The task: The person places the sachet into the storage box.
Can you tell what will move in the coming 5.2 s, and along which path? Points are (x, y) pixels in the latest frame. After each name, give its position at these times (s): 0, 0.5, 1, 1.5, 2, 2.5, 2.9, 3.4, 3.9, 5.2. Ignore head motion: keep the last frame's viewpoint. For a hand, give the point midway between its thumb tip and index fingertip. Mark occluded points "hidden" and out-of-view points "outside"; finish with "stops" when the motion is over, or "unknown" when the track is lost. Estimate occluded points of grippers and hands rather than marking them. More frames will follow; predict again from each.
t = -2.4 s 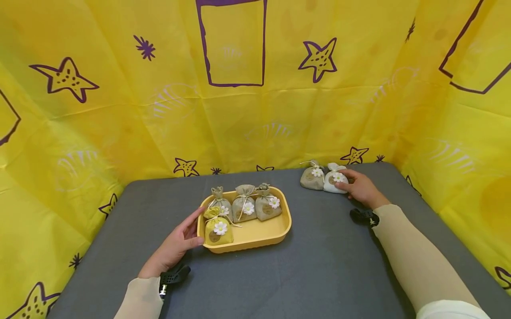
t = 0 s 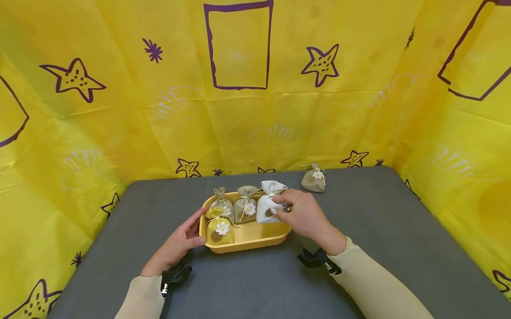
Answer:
white sachet with flower: (270, 205) (247, 212) (245, 225) stops
beige sachet with flower: (314, 180) (314, 180) (314, 180) (314, 180) (314, 180) (314, 180) (314, 180) (314, 180) (313, 182) (319, 202)
right hand: (271, 210) (246, 217) (244, 228) (245, 226) (306, 203) (334, 205) (333, 193) (319, 178) (312, 187) (318, 200)

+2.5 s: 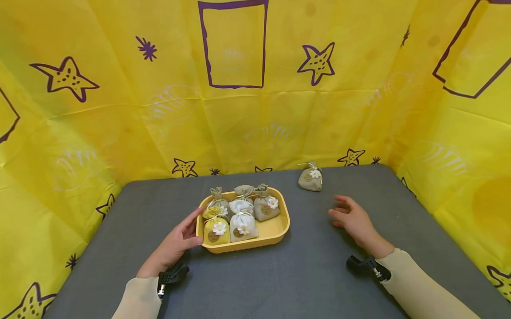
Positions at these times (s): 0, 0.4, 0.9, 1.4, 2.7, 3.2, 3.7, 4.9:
beige sachet with flower: (311, 178) (311, 178) (311, 178) (310, 181) (316, 201) (283, 191) (263, 211) (267, 220)
right hand: (331, 204) (330, 191) (315, 177) (309, 186) (315, 199) (286, 193) (264, 211) (265, 209)

